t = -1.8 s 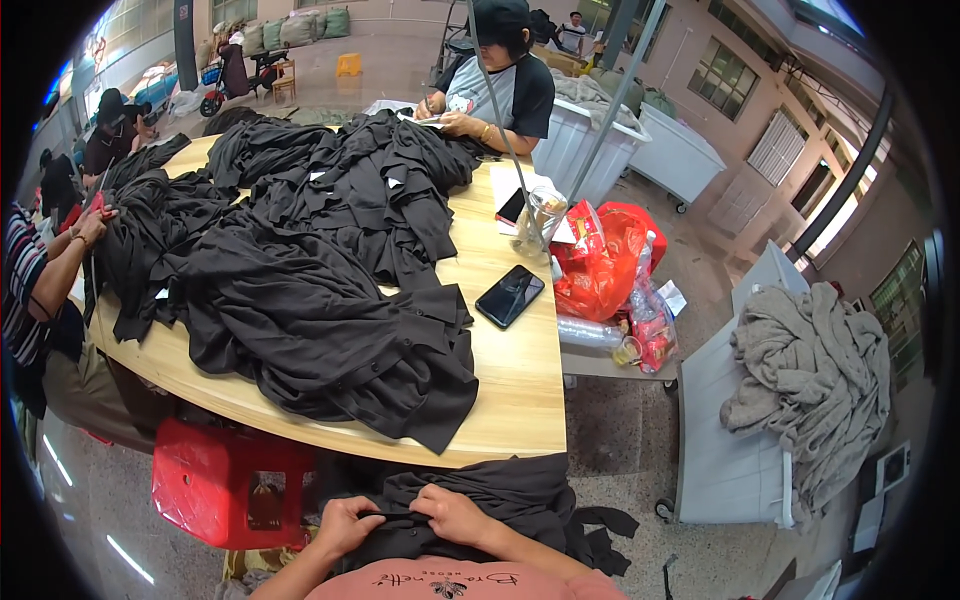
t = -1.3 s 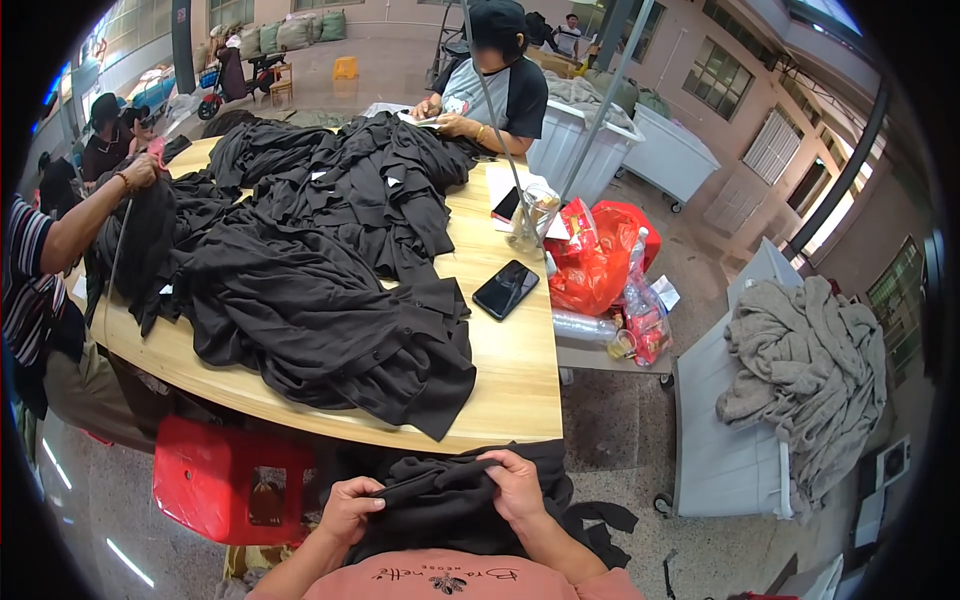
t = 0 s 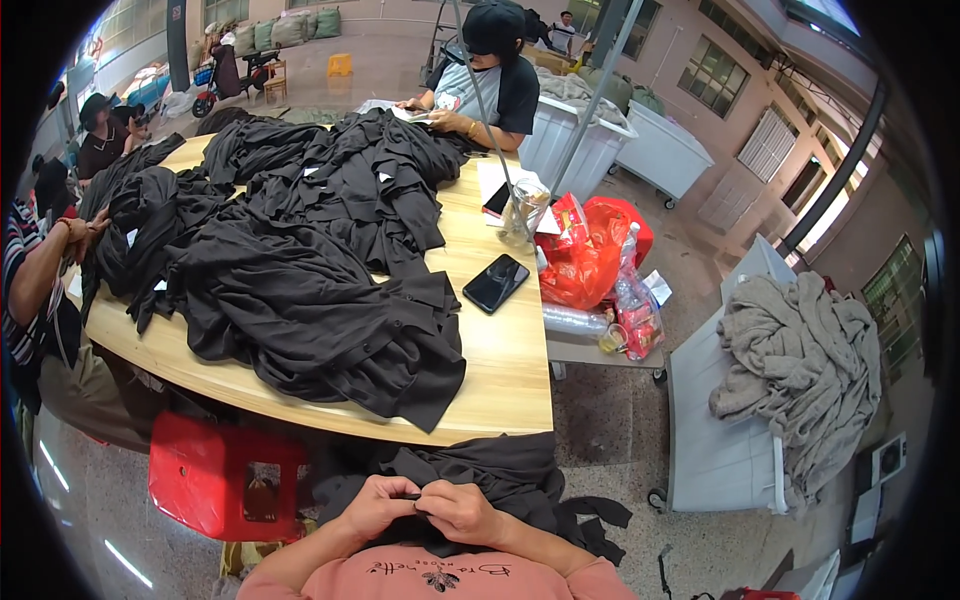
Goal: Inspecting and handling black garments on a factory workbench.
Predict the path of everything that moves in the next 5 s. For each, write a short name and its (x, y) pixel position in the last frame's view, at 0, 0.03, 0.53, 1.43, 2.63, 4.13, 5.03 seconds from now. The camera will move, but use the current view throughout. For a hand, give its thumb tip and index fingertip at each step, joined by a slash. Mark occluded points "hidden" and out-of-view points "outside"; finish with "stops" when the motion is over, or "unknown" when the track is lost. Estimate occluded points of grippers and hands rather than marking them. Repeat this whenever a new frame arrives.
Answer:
left hand: (420, 505)/(421, 502) (419, 505)/(421, 502) (413, 500)/(418, 496) (411, 498)/(411, 494) (392, 468)/(394, 471) (443, 495)/(442, 499) (431, 499)/(431, 499)
right hand: (427, 511)/(419, 504) (427, 510)/(420, 503) (427, 504)/(424, 503) (421, 501)/(419, 492) (488, 478)/(479, 468) (451, 500)/(445, 496) (450, 503)/(441, 502)

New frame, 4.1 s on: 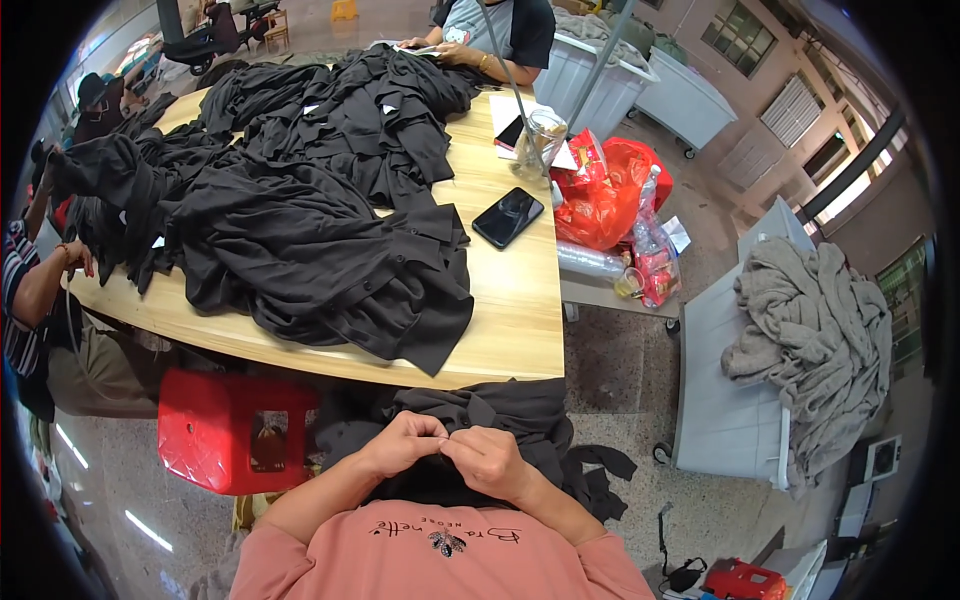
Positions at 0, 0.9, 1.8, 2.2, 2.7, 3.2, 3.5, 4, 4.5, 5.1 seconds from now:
black button-up shirt: (447, 442) (438, 445) (427, 449) (429, 446) (424, 443) (443, 457) (436, 466) (362, 470) (635, 466) (578, 539)
left hand: (447, 444)/(446, 448) (434, 448)/(434, 448) (418, 444)/(417, 440) (425, 449)/(424, 445) (414, 446)/(417, 446) (438, 441)/(439, 416) (372, 499)/(366, 476) (369, 471)/(369, 455) (489, 384)/(496, 378) (571, 477)/(571, 469)
right hand: (454, 451)/(448, 446) (454, 453)/(444, 452) (437, 440)/(437, 433) (438, 455)/(439, 449) (431, 439)/(427, 434) (438, 450)/(442, 436) (437, 552)/(451, 557) (428, 538)/(408, 522) (672, 460)/(677, 438) (543, 586)/(550, 566)

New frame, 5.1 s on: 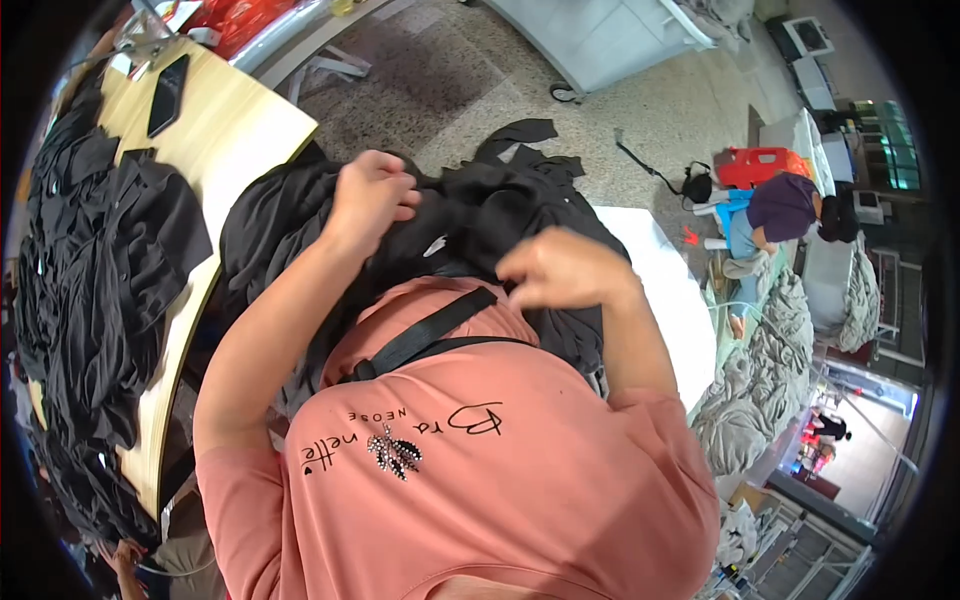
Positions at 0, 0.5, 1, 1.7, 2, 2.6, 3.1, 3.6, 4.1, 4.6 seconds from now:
black button-up shirt: (487, 225) (520, 224) (437, 238) hidden hidden hidden hidden hidden hidden hidden
black button-up shirt: (293, 240) (293, 240) (223, 316) (167, 360) (255, 284) (180, 392) (178, 341) (378, 196) (200, 353) (114, 393)
left hand: (410, 176)/(406, 169) (212, 378)/(208, 376) (265, 336)/(234, 335) (269, 408)/(260, 416) (324, 331)/(265, 313) (324, 380)/(311, 368) (295, 415)/(282, 403) (272, 304)/(259, 304) (314, 328)/(265, 297) (184, 357)/(181, 345)
right hand: (524, 305)/(508, 278) (525, 234)/(547, 209) (326, 186)/(309, 157) (482, 105)/(470, 81) (458, 69)/(453, 56) (252, 218)/(241, 210) (371, 139)/(362, 145) (244, 114)/(280, 157) (270, 230)/(271, 237) (279, 275)/(250, 234)

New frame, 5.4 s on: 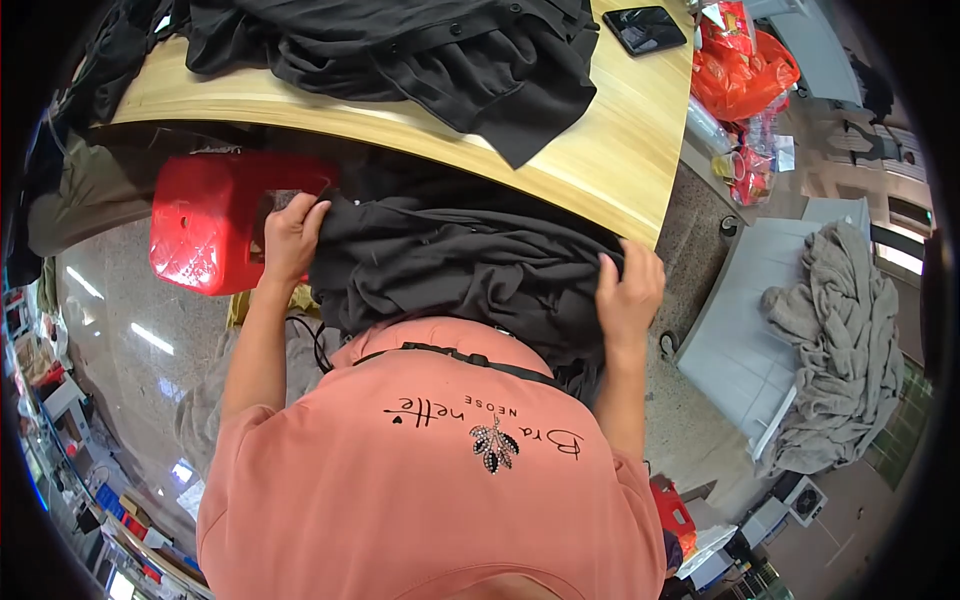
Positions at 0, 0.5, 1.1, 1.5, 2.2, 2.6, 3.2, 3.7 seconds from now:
black button-up shirt: (465, 270) (471, 272) (509, 275) (484, 255) (472, 236) (466, 236) (531, 257) (530, 263)
left hand: (326, 204)/(317, 211) (328, 207)/(318, 200) (436, 231)/(429, 231) (412, 266)/(404, 259) (458, 245)/(462, 235) (446, 260)/(451, 253) (420, 254)/(428, 252) (417, 246)/(423, 243)
right hand: (609, 260)/(623, 249) (476, 265)/(475, 267) (477, 248)/(470, 234) (452, 266)/(451, 261) (474, 262)/(464, 259) (471, 267)/(459, 262) (439, 263)/(437, 255) (430, 252)/(418, 244)

